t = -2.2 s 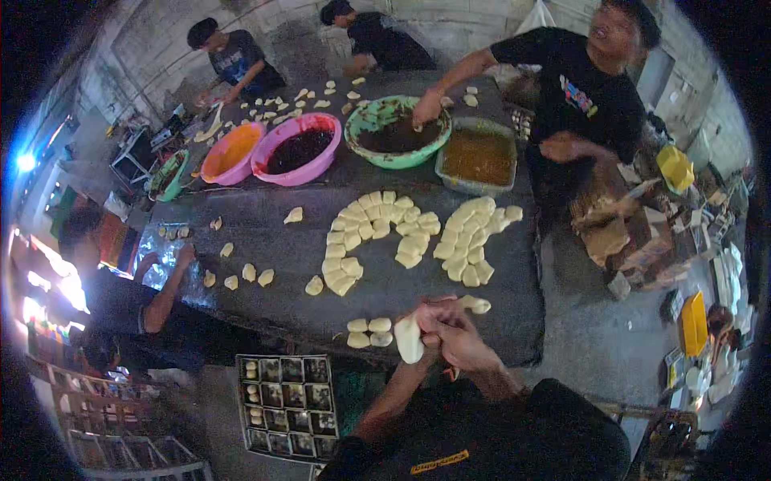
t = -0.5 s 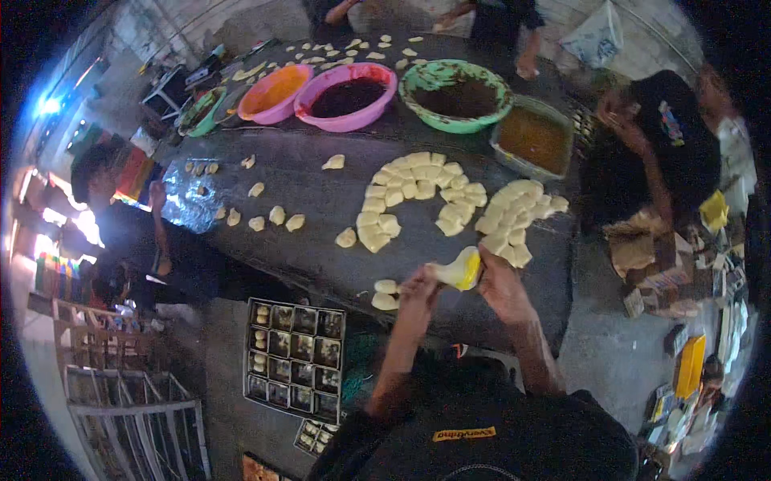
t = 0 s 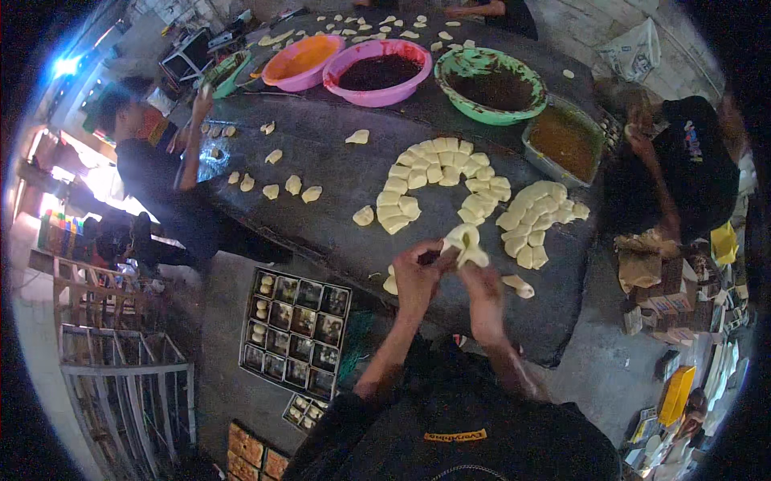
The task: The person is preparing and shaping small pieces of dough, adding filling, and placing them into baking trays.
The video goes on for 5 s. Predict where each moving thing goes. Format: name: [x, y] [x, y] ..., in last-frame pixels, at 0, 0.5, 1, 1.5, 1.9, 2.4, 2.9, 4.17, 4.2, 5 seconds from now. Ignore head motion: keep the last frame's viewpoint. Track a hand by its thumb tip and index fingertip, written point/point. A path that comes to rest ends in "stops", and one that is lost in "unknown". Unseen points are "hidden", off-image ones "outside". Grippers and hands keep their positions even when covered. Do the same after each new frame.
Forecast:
pale dough piece: [465, 244] [377, 207] [421, 230] [434, 290] [421, 251] [413, 248] stops
pale dough piece: [395, 224] [395, 224] [395, 224] [395, 224] [395, 224] [399, 222] [420, 225] [446, 226] [441, 224] [374, 92]
left hand: [451, 254]/[445, 245] [372, 215]/[371, 208] [409, 253]/[411, 249] [442, 293]/[434, 257] [344, 258]/[347, 261] [386, 217]/[385, 211] [396, 225]/[395, 219] [453, 230]/[443, 213] [453, 228]/[443, 216] [269, 215]/[292, 211]
right hand: [467, 274]/[472, 251] [403, 242]/[385, 199] [417, 262]/[409, 245] [455, 281]/[448, 274] [430, 254]/[431, 235] [426, 243]/[421, 223] [457, 227]/[448, 218] [425, 222]/[428, 214] [416, 217]/[419, 211] [361, 82]/[376, 94]

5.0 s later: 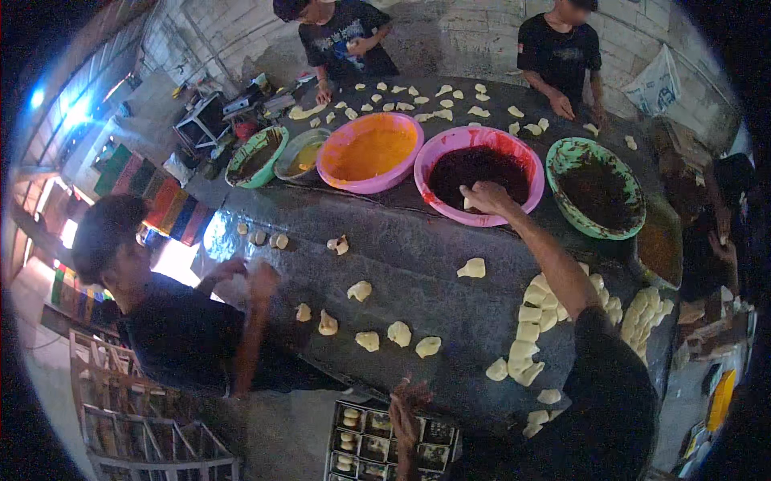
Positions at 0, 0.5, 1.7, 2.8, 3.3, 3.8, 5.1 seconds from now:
pale dough piece: [470, 200] [500, 274] [595, 390] [600, 429] [574, 368] [549, 389] [553, 386]
pale dough piece: hidden hidden [539, 379] [539, 379] [539, 379] [525, 368] [658, 449]
left hand: [392, 393]/[409, 374] [450, 376]/[460, 357] [595, 400]/[587, 389] [599, 439]/[592, 432] [550, 426]/[546, 410] [515, 374]/[519, 363] [673, 446]/[675, 419]
right hand: [461, 191]/[475, 203] [518, 240]/[503, 260] [591, 415]/[612, 380] [607, 412]/[606, 395] [575, 375]/[573, 364] [549, 392]/[552, 380] [656, 461]/[660, 441]

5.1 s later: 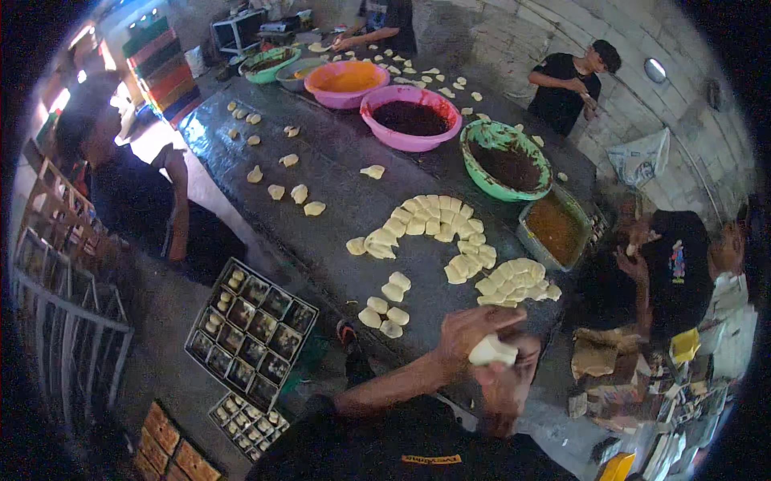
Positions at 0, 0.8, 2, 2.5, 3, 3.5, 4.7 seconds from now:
pale dough piece: [492, 352] [405, 129] [452, 327] [445, 297] [393, 236] [427, 296] hidden
left hand: [515, 361]/[516, 322] [281, 234]/[281, 233] [425, 326]/[427, 322] [437, 311]/[435, 303] [386, 237]/[391, 236] [415, 315]/[418, 302] [401, 314]/[416, 297]
right hand: [486, 364]/[495, 343] [398, 119]/[407, 132] [475, 311]/[470, 311] [433, 318]/[471, 286] [397, 277]/[387, 250] [432, 285]/[439, 261] [414, 323]/[418, 306]

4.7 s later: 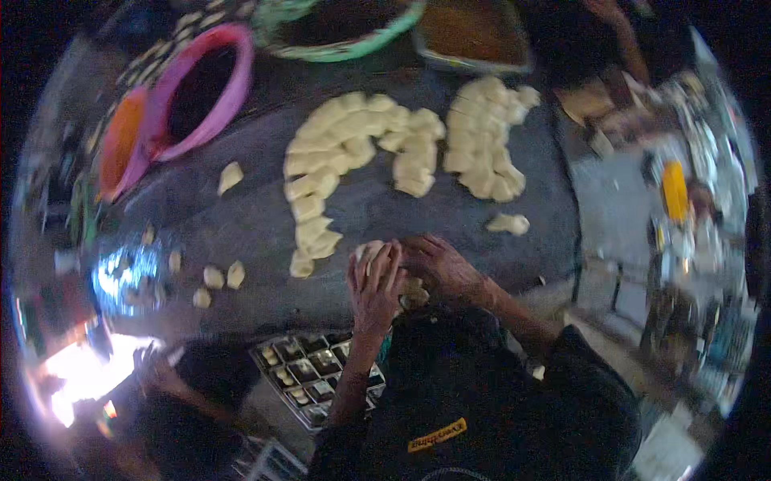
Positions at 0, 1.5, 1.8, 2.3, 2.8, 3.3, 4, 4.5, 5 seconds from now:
pale dough piece: [508, 224] [423, 273] [515, 54] [491, 74] [486, 283] [419, 268] [343, 291] [471, 320] [419, 254]
left hand: [402, 278]/[397, 252] [466, 285]/[434, 252] [358, 292]/[337, 268] [322, 334]/[319, 301] [457, 312]/[457, 309] [426, 284]/[415, 275] [330, 290]/[342, 271] [484, 343]/[474, 326] [408, 295]/[375, 268]
right hand: [421, 272]/[408, 256] [439, 224]/[422, 211] [508, 52]/[508, 48] [494, 66]/[489, 54] [513, 232]/[489, 237] [424, 305]/[432, 245] [383, 313]/[352, 319] [460, 288]/[453, 283] [428, 247]/[414, 238]

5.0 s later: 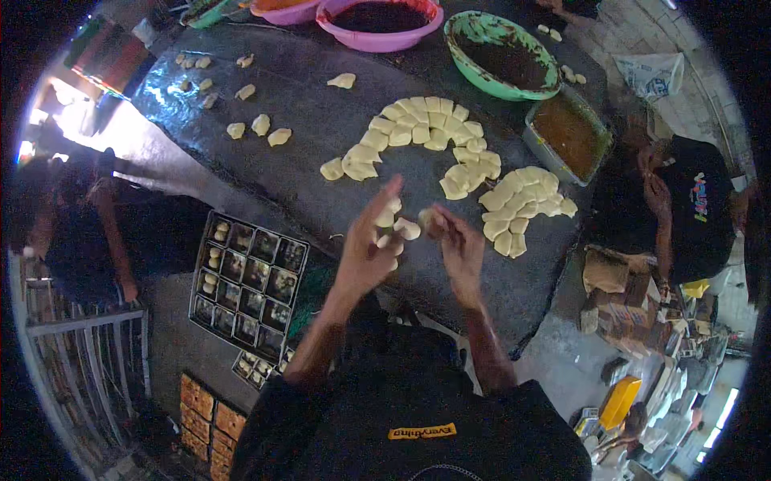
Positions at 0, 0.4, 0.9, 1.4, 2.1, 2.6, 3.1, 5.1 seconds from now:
pale dough piece: [428, 221] [410, 223] stops
pale dough piece: hidden [361, 175] [369, 175] [353, 155] [355, 99] [358, 44] [362, 26] [382, 192]
left hand: [403, 230]/[404, 188] [379, 229]/[393, 202] [357, 163]/[362, 151] [344, 149]/[343, 138] [490, 341]/[511, 312] [331, 197]/[320, 176] [248, 170]/[257, 168] [368, 195]/[380, 190]
right hand: [438, 221]/[431, 212] [419, 230]/[421, 220] [367, 196]/[382, 176] [514, 242]/[517, 240] [460, 312]/[473, 296] [372, 16]/[358, 30] [353, 19]/[365, 33] [387, 230]/[373, 199]

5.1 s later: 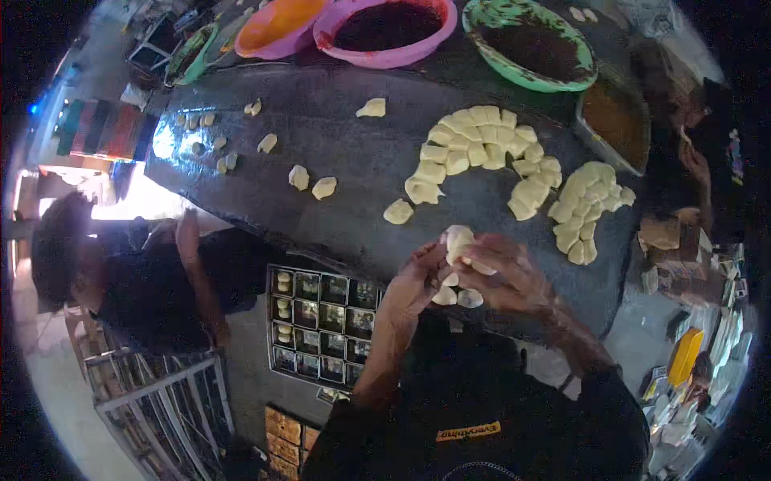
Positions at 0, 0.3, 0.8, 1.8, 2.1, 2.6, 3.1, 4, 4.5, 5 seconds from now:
pale dough piece: [459, 244] [488, 267] [524, 313] [502, 306] stops
pale dough piece: [398, 212] [398, 212] [398, 212] [396, 212] [380, 248] [566, 367] [629, 128] [545, 247] [594, 307] [526, 277]
left hand: [443, 248]/[452, 236] [481, 283]/[482, 261] [517, 352]/[501, 304] [333, 261]/[327, 248] [369, 256]/[368, 244] [565, 381]/[563, 314] [493, 295]/[475, 259] [507, 248]/[510, 248] [564, 319]/[564, 303] [525, 288]/[518, 272]
right hand: [473, 282]/[456, 262] [488, 249]/[490, 230] [528, 322]/[523, 304] [399, 230]/[403, 205] [385, 266]/[385, 239] [549, 357]/[547, 346] [631, 124]/[622, 127] [548, 246]/[547, 223] [602, 307]/[589, 283] [519, 303]/[550, 259]

